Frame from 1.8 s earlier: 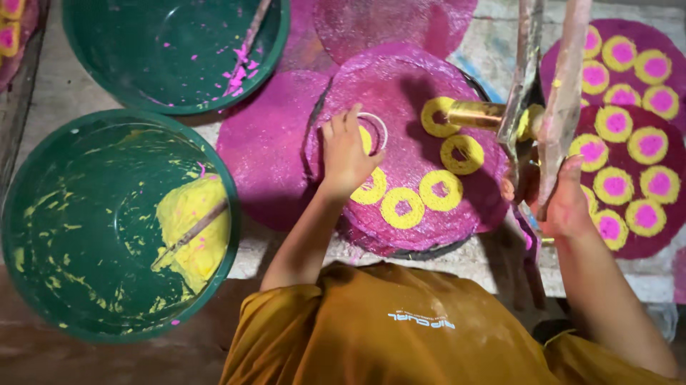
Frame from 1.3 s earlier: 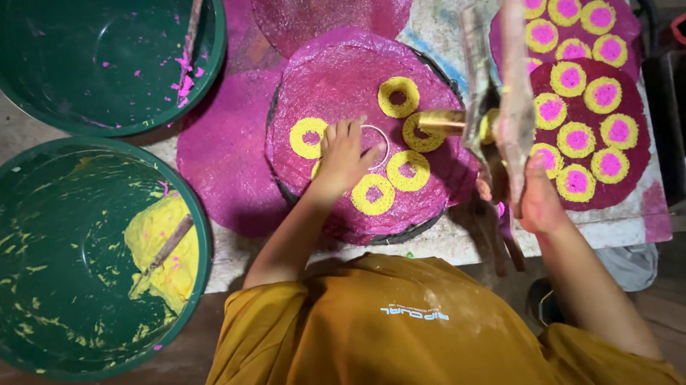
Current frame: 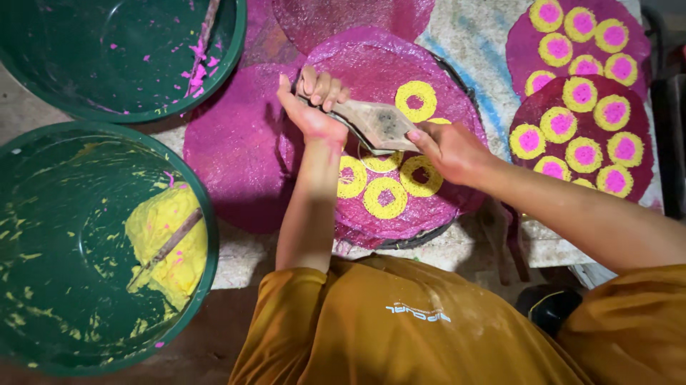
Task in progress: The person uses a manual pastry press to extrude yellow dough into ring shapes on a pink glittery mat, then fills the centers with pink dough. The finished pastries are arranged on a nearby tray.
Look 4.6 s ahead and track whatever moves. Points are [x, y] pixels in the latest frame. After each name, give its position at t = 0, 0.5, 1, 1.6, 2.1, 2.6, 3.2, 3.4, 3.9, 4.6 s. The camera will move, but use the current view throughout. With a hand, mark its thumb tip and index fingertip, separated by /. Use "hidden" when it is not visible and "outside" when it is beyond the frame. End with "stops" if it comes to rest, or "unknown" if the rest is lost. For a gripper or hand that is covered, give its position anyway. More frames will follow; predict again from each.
wooden pastry press with brass barrel: [379, 126] [425, 103] [494, 125] [545, 145] [536, 148] [527, 155] stops
white ring mold: [379, 153] [379, 153] [386, 150] [382, 145] [379, 142] [376, 142] [375, 139] [375, 140] [372, 139] [370, 135]
left hand: [284, 76]/[308, 96] [341, 81]/[363, 81] [396, 172]/[402, 163] [391, 139]/[393, 135] [393, 162]/[396, 160] [392, 156]/[398, 152] [392, 144]/[395, 144] [385, 129]/[384, 127] [386, 163]/[371, 105] [386, 162]/[373, 109]
right hand: [413, 134]/[418, 138] [468, 111]/[482, 130] [537, 167]/[492, 160] [575, 204]/[525, 186] [565, 205]/[518, 188] [561, 206]/[516, 189] [555, 206]/[512, 189] [554, 204]/[512, 187] [553, 203]/[511, 185] [552, 204]/[510, 190]

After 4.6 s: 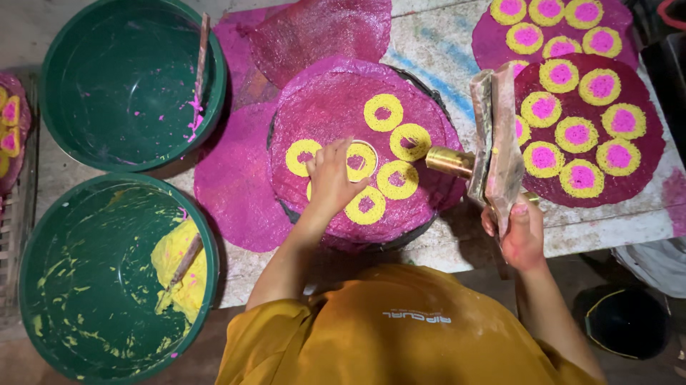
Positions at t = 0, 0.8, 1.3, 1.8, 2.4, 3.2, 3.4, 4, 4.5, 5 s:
wooden pastry press with brass barrel: [491, 158] [401, 259] outside [88, 342] [47, 340] [46, 343] [33, 344] [70, 313] [79, 312] [58, 322]
white ring mold: [358, 159] [316, 101] stops
wooden spatula with yellow dough: [183, 267] [183, 267] [183, 267] [167, 271] [147, 275] [157, 278] [172, 284] [61, 291] [29, 335] outside
left hand: [369, 183]/[348, 136] [410, 269]/[416, 236] [328, 367]/[350, 336] [159, 348]/[142, 327] [65, 324]/[24, 329] [65, 323]/[21, 328] [52, 326]/[10, 330] [93, 309]/[44, 295] [105, 310]/[59, 291] [69, 315]/[29, 303]
right hand: [525, 207]/[489, 197] [455, 286]/[465, 239] [404, 374]/[417, 336] [74, 260]/[36, 268] [162, 263]/[158, 248] [179, 274]/[171, 274] [194, 273]/[175, 282] [80, 283]/[85, 275] [75, 306]/[65, 302] [38, 301]/[31, 295]

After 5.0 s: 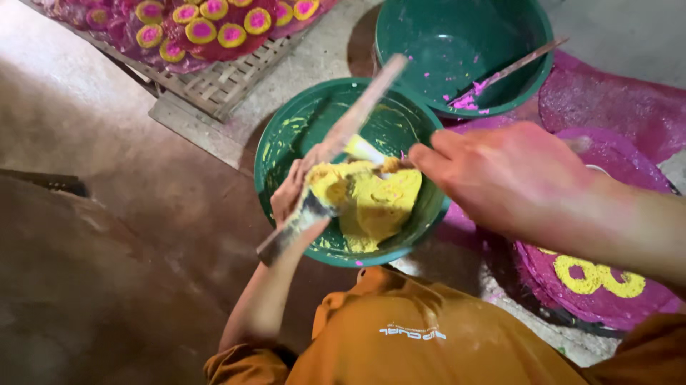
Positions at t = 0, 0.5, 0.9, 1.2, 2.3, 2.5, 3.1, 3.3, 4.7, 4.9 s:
wooden pastry press with brass barrel: [327, 182] [324, 180] [332, 176] [288, 169] [330, 150] [305, 137] [439, 237] [431, 284] outside outside
wooden spatula with yellow dough: [375, 167] [367, 184] [361, 180] [369, 164] [371, 166] [380, 174] [388, 219] stops
round glittery pink mat on turntable: [600, 230] [600, 230] [600, 230] [600, 230] [600, 230] [600, 230] [600, 230] [600, 230] [584, 257] [614, 264]
left hand: [339, 184]/[325, 151] [343, 192]/[328, 149] [347, 192]/[337, 153] [317, 170]/[299, 148] [333, 157]/[286, 108] [310, 141]/[265, 105] [414, 270]/[426, 236] [421, 290]/[423, 262] [500, 243]/[492, 222] [541, 269]/[545, 237]
right hand: [458, 183]/[443, 171] [415, 196]/[410, 191] [397, 192]/[392, 184] [439, 188]/[409, 163] [404, 191]/[392, 172] [419, 200]/[404, 180] [522, 199]/[508, 124] [480, 323]/[466, 278] outside outside

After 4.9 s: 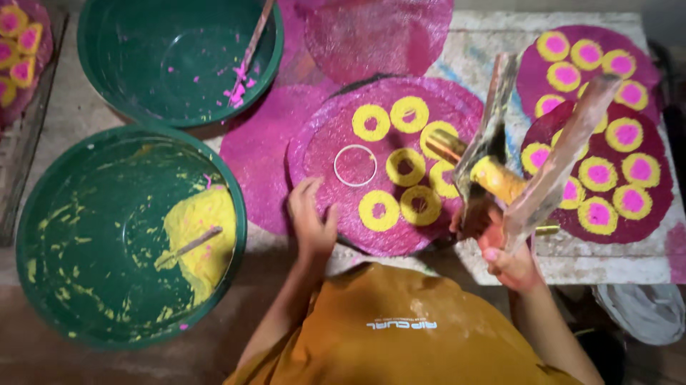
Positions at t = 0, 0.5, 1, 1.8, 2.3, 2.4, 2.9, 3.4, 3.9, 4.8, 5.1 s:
wooden pastry press with brass barrel: [502, 176] [503, 188] [500, 185] [391, 182] [392, 130] [385, 132] [359, 136] [356, 126] [412, 141] [519, 162] [521, 169]
white ring mold: [355, 166] [355, 171] [352, 166] [342, 154] [335, 146] [335, 146] [335, 146] [335, 146] [335, 146] [354, 157] [354, 157]
left hand: [336, 206]/[317, 179] [369, 168]/[370, 154] [338, 156]/[337, 145] [299, 108]/[358, 85] [295, 98]/[306, 71] [294, 96]/[301, 76] [267, 99]/[284, 93] [280, 71]/[291, 76] [308, 87]/[348, 88] [364, 186]/[354, 137] [364, 199]/[374, 173]
right hand: [487, 256]/[470, 213] [479, 259]/[473, 210] [478, 255]/[474, 213] [461, 206]/[414, 220] [445, 135]/[442, 167] [432, 132]/[435, 164] [393, 140]/[404, 181] [384, 133]/[390, 149] [455, 147]/[448, 177] [563, 206]/[500, 182] [565, 214]/[497, 191]

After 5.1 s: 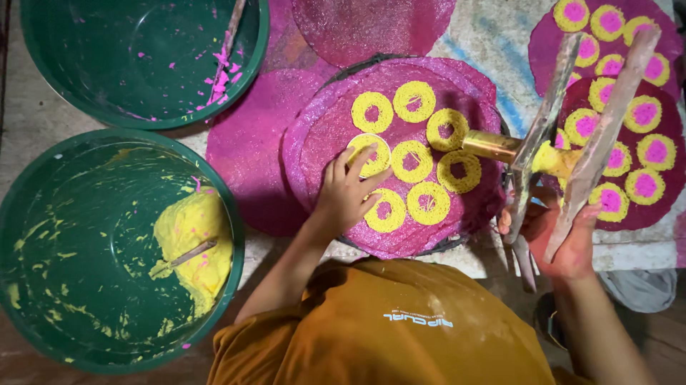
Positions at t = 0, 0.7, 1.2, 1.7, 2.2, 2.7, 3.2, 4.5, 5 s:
wooden pastry press with brass barrel: [552, 160] [569, 163] [577, 166] [575, 169] [572, 174] [496, 163] [352, 167] [345, 152] [354, 136]
white ring mold: [369, 155] [374, 155] [377, 155] [376, 155] [342, 167] [336, 187] stops
left hand: [379, 196]/[389, 169] [385, 194]/[392, 166] [393, 181]/[393, 154] [390, 180]/[361, 128] [361, 193]/[321, 140] [347, 201]/[311, 149] [219, 132]/[252, 135] [242, 128]/[263, 136] [291, 151]/[313, 145]
right hand: [605, 212]/[523, 183] [614, 217]/[531, 188] [620, 218]/[537, 192] [619, 222]/[533, 195] [617, 230]/[534, 198] [549, 212]/[482, 192] [389, 164]/[409, 193] [374, 161]/[397, 168] [389, 152]/[390, 158]

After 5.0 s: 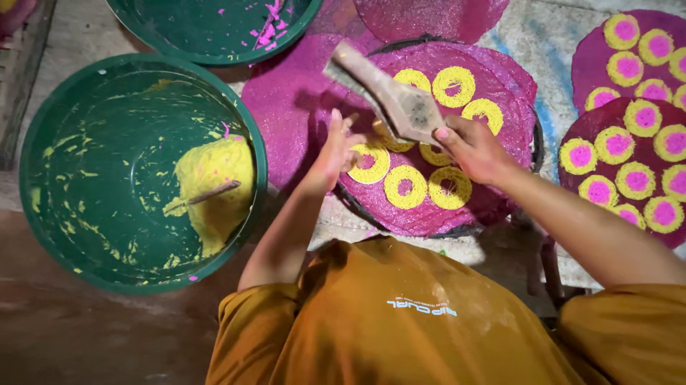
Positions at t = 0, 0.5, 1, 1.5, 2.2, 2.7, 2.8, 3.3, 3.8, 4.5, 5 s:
wooden pastry press with brass barrel: [405, 110] [483, 121] [529, 143] [537, 153] [559, 156] [567, 157] [565, 156] [562, 152] [469, 172] [184, 361] [58, 226]
white ring mold: [368, 161] [370, 160] [372, 158] [369, 161] [361, 107] [358, 108] [359, 109] [361, 104] [355, 100] stops
left hand: [338, 114]/[355, 116] [377, 188]/[355, 121] [380, 187]/[360, 126] [380, 184]/[354, 124] [377, 127]/[370, 84] [389, 131]/[399, 104] [391, 130]/[401, 103] [343, 99]/[336, 97] [407, 196]/[411, 137] [162, 331]/[178, 301] [97, 255]/[110, 224]
right hand: [440, 131]/[435, 139] [514, 167]/[476, 155] [554, 190]/[512, 175] [559, 198]/[516, 182] [577, 202]/[530, 185] [584, 206]/[537, 187] [583, 206]/[535, 186] [580, 203]/[530, 187] [490, 238]/[485, 206] [206, 379]/[232, 340] [84, 140]/[16, 121]

